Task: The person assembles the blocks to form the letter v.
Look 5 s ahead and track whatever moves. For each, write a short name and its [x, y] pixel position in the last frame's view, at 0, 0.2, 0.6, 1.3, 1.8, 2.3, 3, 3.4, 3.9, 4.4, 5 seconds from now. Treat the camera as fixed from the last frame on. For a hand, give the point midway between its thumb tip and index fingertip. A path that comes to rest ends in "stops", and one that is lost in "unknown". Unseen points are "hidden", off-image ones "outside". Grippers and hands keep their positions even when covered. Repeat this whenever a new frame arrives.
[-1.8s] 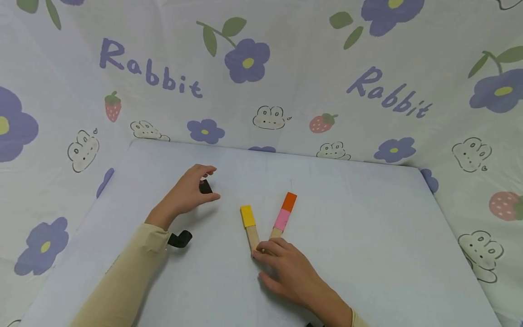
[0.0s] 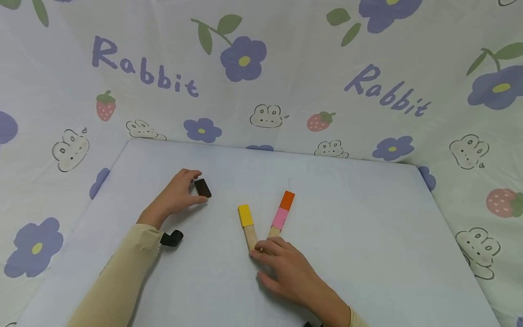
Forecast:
dark brown block: [203, 188] [203, 188] [202, 188] [203, 188] [203, 188] [205, 188] [208, 186] [211, 186] [214, 185] [218, 185] [223, 187]
left hand: [214, 184] [215, 184] [215, 185] [214, 185] [214, 185] [216, 184] [219, 183] [222, 183] [225, 183] [228, 183] [233, 184]

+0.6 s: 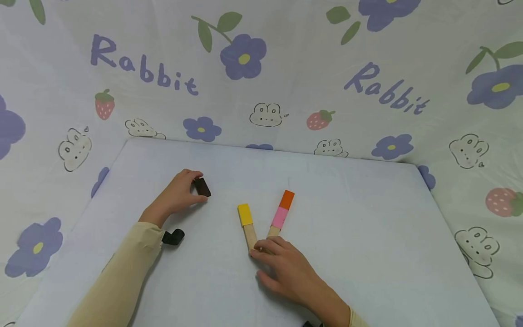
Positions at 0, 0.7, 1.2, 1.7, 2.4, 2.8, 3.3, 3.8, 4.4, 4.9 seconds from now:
dark brown block: [202, 187] [203, 187] [202, 187] [204, 187] [207, 185] [210, 185] [213, 184] [217, 184] [222, 186] [225, 184]
left hand: [214, 184] [214, 184] [214, 184] [215, 184] [218, 182] [221, 182] [224, 182] [228, 182] [232, 183] [235, 182]

